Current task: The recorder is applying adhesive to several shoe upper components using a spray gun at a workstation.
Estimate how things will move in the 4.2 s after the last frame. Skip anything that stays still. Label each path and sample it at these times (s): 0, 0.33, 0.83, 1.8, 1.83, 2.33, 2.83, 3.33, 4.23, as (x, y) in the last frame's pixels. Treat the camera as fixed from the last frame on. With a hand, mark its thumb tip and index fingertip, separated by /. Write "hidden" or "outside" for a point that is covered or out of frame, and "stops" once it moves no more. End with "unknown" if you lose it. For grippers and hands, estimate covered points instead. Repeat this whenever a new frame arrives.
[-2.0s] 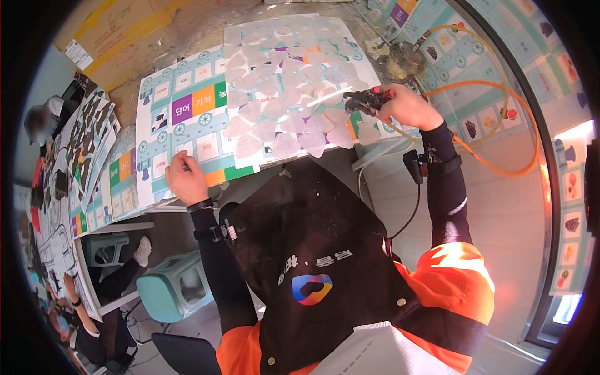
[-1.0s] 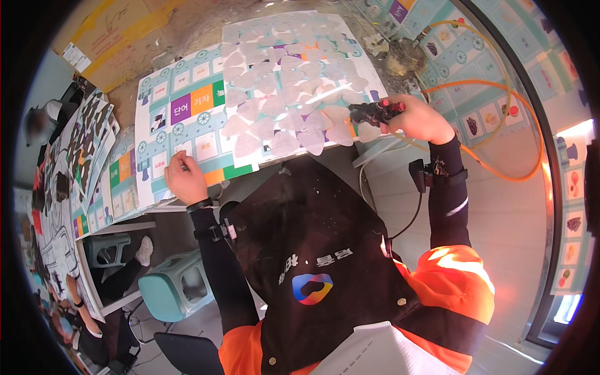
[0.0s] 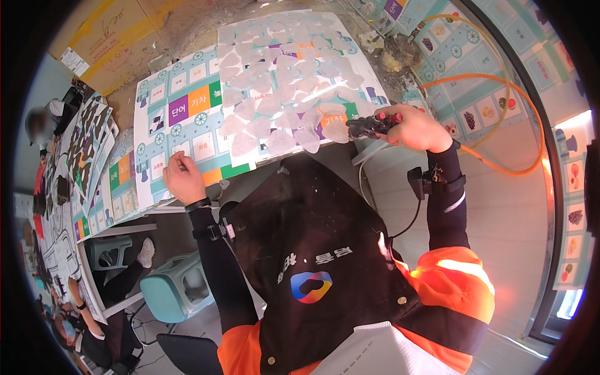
black and red adhesive spray gun: (371, 125) (378, 124) (347, 122) (345, 127) (346, 128) (338, 105) (343, 104) (351, 112) (323, 80)
right hand: (391, 134)/(380, 126) (397, 134)/(388, 127) (369, 136)/(358, 121) (368, 141)/(355, 125) (369, 141)/(356, 126) (358, 116)/(350, 106) (362, 112)/(356, 105) (373, 121)/(364, 115) (352, 96)/(347, 88)

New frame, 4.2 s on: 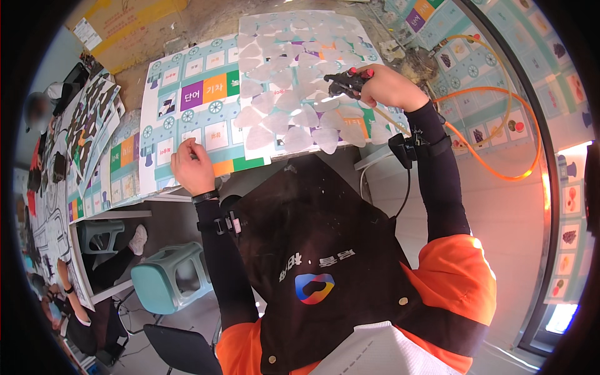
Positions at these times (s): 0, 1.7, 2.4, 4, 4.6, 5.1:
black and red adhesive spray gun: (346, 82) (333, 101) (339, 99) (331, 124) (303, 103) (304, 107)
left hand: (195, 145)/(193, 141) (195, 144)/(194, 140) (195, 144)/(194, 140) (195, 144)/(195, 140) (175, 142)/(175, 139) (177, 142)/(177, 140)
right hand: (373, 102)/(368, 94) (354, 114)/(352, 112) (359, 113)/(351, 105) (356, 133)/(345, 126) (326, 113)/(317, 101) (325, 116)/(316, 108)

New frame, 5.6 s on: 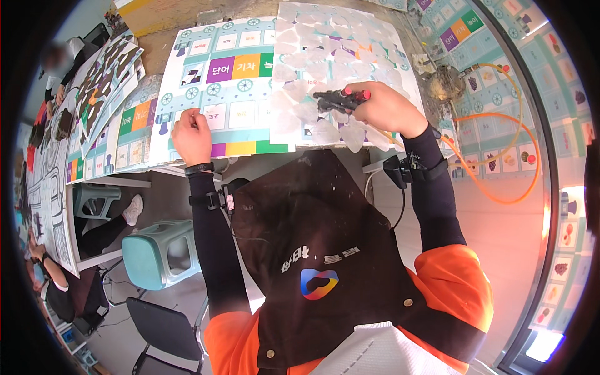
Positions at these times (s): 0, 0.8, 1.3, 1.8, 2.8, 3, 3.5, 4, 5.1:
black and red adhesive spray gun: (338, 100) (346, 83) (353, 85) (354, 88) (364, 74) (368, 82) (367, 58) (368, 59) (365, 40)
right hand: (360, 114)/(350, 104) (366, 101)/(366, 95) (374, 103)/(376, 97) (376, 107)/(372, 99) (383, 96)/(385, 91) (390, 101)/(390, 95) (386, 79)/(390, 78) (385, 73)/(390, 78) (382, 52)/(385, 56)

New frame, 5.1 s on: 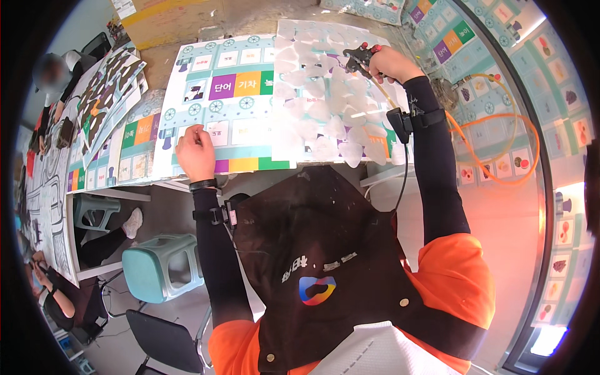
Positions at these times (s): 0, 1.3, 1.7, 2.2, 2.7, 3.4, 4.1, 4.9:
black and red adhesive spray gun: (360, 58) (337, 42) (331, 51) (332, 54) (332, 63) (335, 70) (318, 88) (318, 89)
right hand: (376, 70)/(380, 73) (355, 55)/(357, 57) (348, 60)/(347, 61) (350, 64)/(352, 67) (352, 77)/(350, 78) (356, 84)/(356, 84) (346, 106)/(342, 99) (342, 106)/(336, 99)

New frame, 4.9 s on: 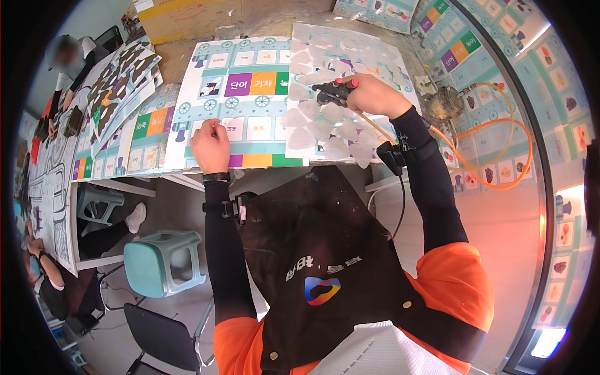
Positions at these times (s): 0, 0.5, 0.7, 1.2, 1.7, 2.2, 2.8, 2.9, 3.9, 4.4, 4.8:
black and red adhesive spray gun: (334, 91) (332, 93) (339, 97) (339, 115) (336, 116) (325, 123) (333, 130) (333, 131) (313, 102) (320, 100) (319, 69)
right hand: (356, 108)/(350, 102) (357, 111)/(350, 103) (361, 112)/(357, 106) (361, 125)/(356, 122) (356, 130)/(347, 122) (348, 133)/(339, 126) (351, 136)/(341, 127) (351, 138)/(341, 129) (339, 118)/(333, 111) (345, 111)/(341, 104) (340, 81)/(342, 81)

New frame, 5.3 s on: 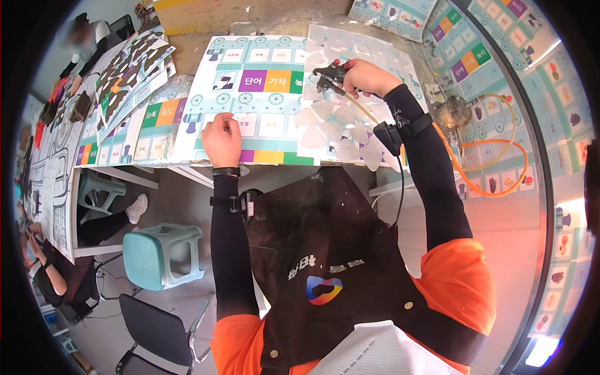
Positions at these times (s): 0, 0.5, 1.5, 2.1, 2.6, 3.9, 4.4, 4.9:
black and red adhesive spray gun: (331, 76) (332, 77) (341, 65) (348, 59) hidden (436, 125) (432, 129) (426, 135)
left hand: (230, 119)/(231, 117) (231, 119)/(231, 118) (231, 120)/(231, 118) (232, 119)/(231, 113) (162, 341)/(161, 304) outside outside outside
right hand: (352, 90)/(349, 88) (354, 92)/(352, 91) (358, 77)/(360, 79) (357, 77)/(354, 67) (200, 224)/(188, 192) (433, 136)/(430, 124) (382, 136)/(367, 116) (432, 159)/(422, 140)

